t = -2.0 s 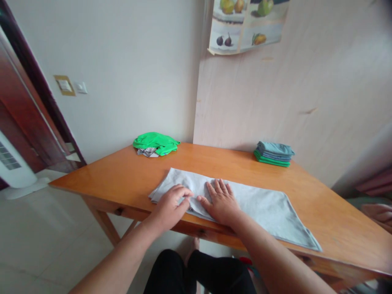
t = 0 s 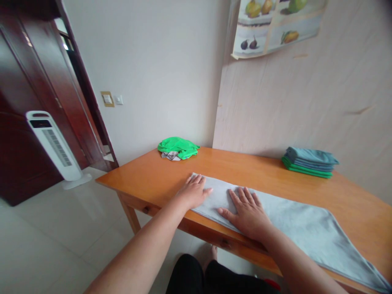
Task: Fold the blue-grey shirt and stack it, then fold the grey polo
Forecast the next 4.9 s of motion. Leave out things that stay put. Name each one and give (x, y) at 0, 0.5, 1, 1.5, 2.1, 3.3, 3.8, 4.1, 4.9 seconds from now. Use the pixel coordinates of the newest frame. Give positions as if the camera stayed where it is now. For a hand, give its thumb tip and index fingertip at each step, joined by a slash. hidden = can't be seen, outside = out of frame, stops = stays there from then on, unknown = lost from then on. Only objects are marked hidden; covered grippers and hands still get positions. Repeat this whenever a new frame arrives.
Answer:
light grey polo shirt: (271, 220) (272, 218) (262, 215) (257, 214) (251, 210) (239, 207) (238, 205) (238, 200) (237, 198)
left hand: (211, 188)/(207, 179) (212, 185)/(209, 176) (225, 191)/(227, 182) (226, 194)/(225, 184) (228, 193)/(227, 184) (269, 221)/(257, 193) (270, 215)/(255, 189) (268, 208)/(254, 184) (270, 210)/(255, 185)

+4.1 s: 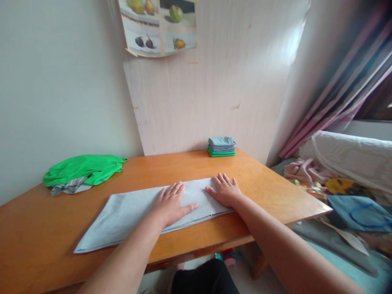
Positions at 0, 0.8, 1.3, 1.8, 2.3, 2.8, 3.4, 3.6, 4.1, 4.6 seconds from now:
light grey polo shirt: (173, 209) (170, 209) (171, 210) (171, 208) (166, 209) (166, 211) (170, 209) (172, 209) (172, 209) (183, 206)
right hand: (206, 188)/(214, 178) (196, 187)/(197, 177) (194, 193)/(199, 182) (217, 188)/(224, 178) (199, 209)/(205, 192) (211, 187)/(217, 178) (193, 192)/(195, 182) (193, 193)/(195, 183) (185, 194)/(186, 186) unknown

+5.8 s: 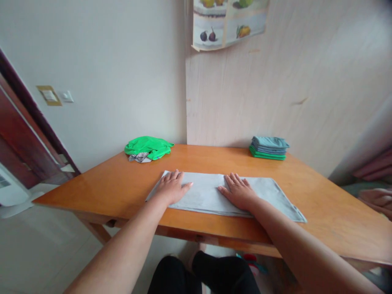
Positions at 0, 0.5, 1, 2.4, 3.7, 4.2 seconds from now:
light grey polo shirt: (224, 194) (220, 194) (216, 192) (211, 193) (230, 196) (223, 197)
left hand: (191, 184)/(182, 173) (191, 184)/(182, 173) (208, 192)/(203, 180) unknown

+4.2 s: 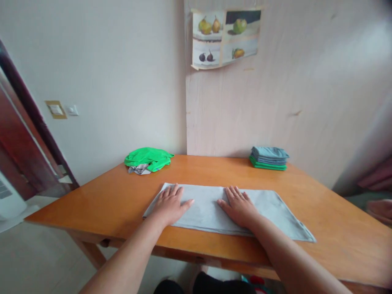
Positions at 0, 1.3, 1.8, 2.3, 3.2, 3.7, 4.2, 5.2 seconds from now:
light grey polo shirt: (225, 211) (211, 207) (214, 207) (213, 207) (221, 209) (229, 213) (239, 214) (234, 213)
right hand: (219, 202)/(227, 190) (252, 196)/(263, 190) (254, 198)/(265, 190) (243, 209)/(250, 197) (211, 198)/(219, 186) (206, 203)/(215, 189) unknown

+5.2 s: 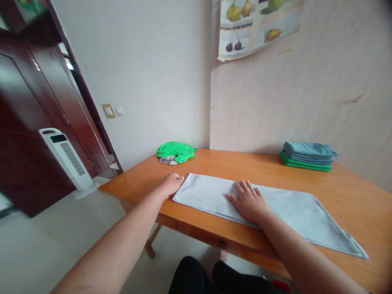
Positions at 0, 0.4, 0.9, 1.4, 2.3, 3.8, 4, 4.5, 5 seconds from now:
light grey polo shirt: (257, 207) (257, 206) (257, 205) (259, 205) (269, 208) stops
left hand: (185, 178)/(181, 185) (189, 190)/(183, 189) (192, 184)/(187, 185) (199, 175)/(196, 174) (229, 194)/(229, 188) (221, 176)/(218, 178) (220, 176)/(218, 174) (224, 178)/(228, 180) (223, 179)/(227, 178)
right hand: (228, 195)/(236, 184) (228, 195)/(236, 184) (227, 194)/(236, 184) (227, 194)/(236, 183) (240, 191)/(240, 180) (239, 196)/(234, 184) (238, 192)/(236, 182) (232, 196)/(234, 184) (230, 199)/(230, 186)

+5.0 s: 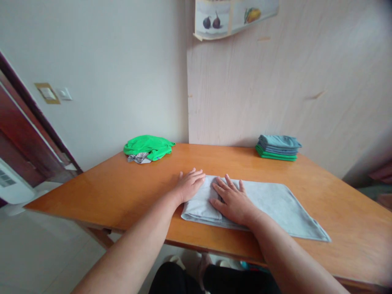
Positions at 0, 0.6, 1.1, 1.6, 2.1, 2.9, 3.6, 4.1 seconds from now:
light grey polo shirt: (250, 206) (247, 206) (245, 204) (245, 206) (238, 204) (238, 203) (239, 202) (227, 201)
left hand: (203, 178)/(208, 176) (211, 192)/(210, 178) (217, 188)/(216, 177) (230, 205)/(221, 182) stops
right hand: (211, 200)/(211, 185) (207, 215)/(207, 187) (222, 187)/(216, 179) (229, 185)/(231, 178) (249, 194)/(254, 185) (283, 201)/(290, 206) (270, 189)/(265, 185) unknown

